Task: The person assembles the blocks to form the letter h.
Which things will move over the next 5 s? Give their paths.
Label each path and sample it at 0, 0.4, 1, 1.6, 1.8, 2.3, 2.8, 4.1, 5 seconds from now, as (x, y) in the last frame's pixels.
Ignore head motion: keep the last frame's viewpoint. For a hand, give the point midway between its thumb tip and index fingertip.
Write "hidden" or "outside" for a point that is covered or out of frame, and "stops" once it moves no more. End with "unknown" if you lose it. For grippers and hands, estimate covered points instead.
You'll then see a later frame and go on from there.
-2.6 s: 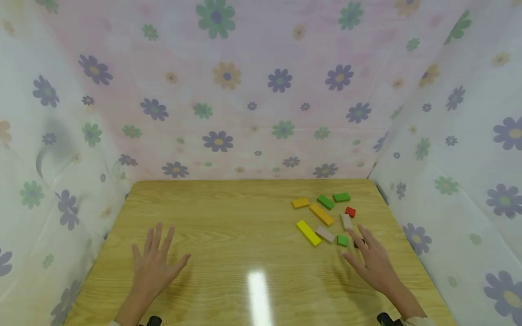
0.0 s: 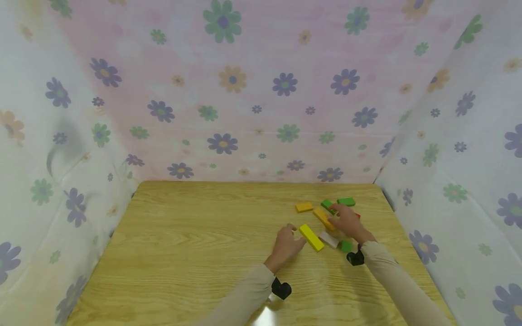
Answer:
long yellow block: (312, 237) (313, 237) (314, 236) (312, 231) (309, 230) (294, 222) (276, 216) (241, 228) (244, 264)
left hand: (306, 235) (314, 232) (318, 230) (315, 231) (313, 232) (300, 224) (282, 218) (248, 230) (251, 266)

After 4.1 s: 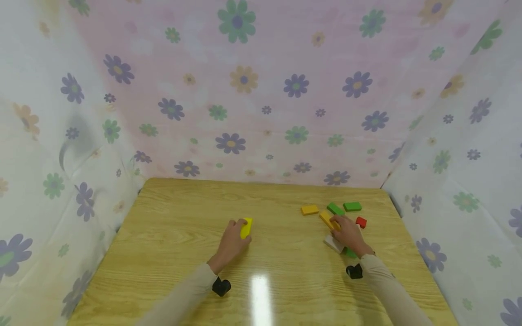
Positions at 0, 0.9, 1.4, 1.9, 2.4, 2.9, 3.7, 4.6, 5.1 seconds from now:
long yellow block: (246, 228) (249, 264) (247, 274) (247, 277) stops
long orange block: (329, 221) (328, 221) (328, 224) (328, 225) (326, 225) (326, 225) (317, 223) (297, 227) (282, 232)
left hand: (253, 231) (256, 267) (255, 278) (257, 286) stops
right hand: (336, 227) (332, 224) (331, 226) (334, 227) (329, 226) (330, 225) (319, 224) (298, 229) (284, 234)

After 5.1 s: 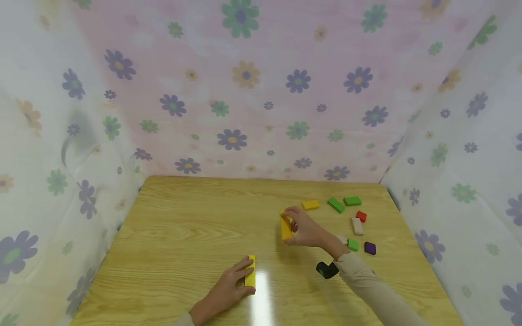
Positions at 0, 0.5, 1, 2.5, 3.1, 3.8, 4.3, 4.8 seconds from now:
long orange block: (285, 226) (275, 233) (266, 235) (252, 241) stops
left hand: (259, 282) (260, 280) (261, 281) (260, 280) (260, 280) (259, 278) (260, 274) (260, 265)
right hand: (287, 229) (276, 235) (266, 238) (253, 242) (253, 243) (256, 244) stops

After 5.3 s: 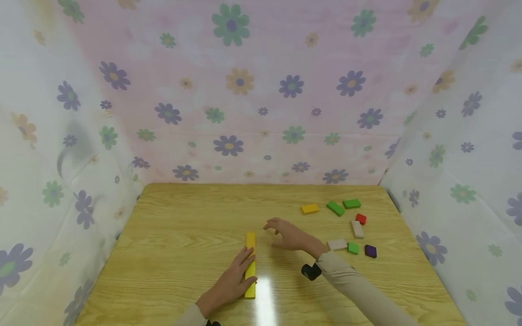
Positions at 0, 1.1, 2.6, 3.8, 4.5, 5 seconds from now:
short plain wooden block: (338, 244) (338, 244) (334, 245) (325, 238) (300, 226) (288, 219)
right hand: (272, 238) (308, 227) (339, 240) (327, 238) (300, 226) (287, 221)

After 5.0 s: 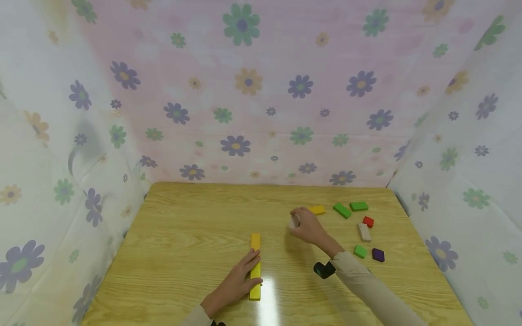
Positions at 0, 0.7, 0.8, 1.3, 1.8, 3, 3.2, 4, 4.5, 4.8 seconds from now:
short plain wooden block: (294, 221) (280, 216) (279, 216) (269, 216) (263, 217) (254, 225) stops
right hand: (294, 223) (280, 218) (279, 218) (271, 217) (266, 217) (256, 226) (256, 226) (255, 233) (256, 235) (262, 232)

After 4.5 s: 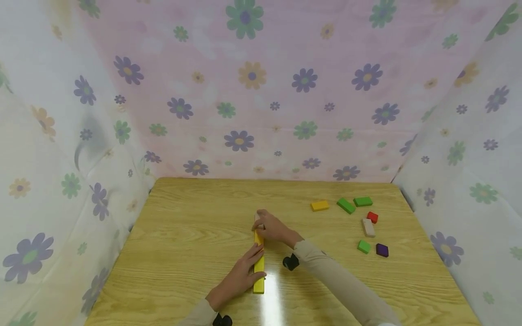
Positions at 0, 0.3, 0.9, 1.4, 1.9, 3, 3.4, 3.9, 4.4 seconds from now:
right hand: (259, 231) (265, 227) (288, 221) (303, 224) (317, 225) (350, 229) (360, 226) (368, 225) (370, 226)

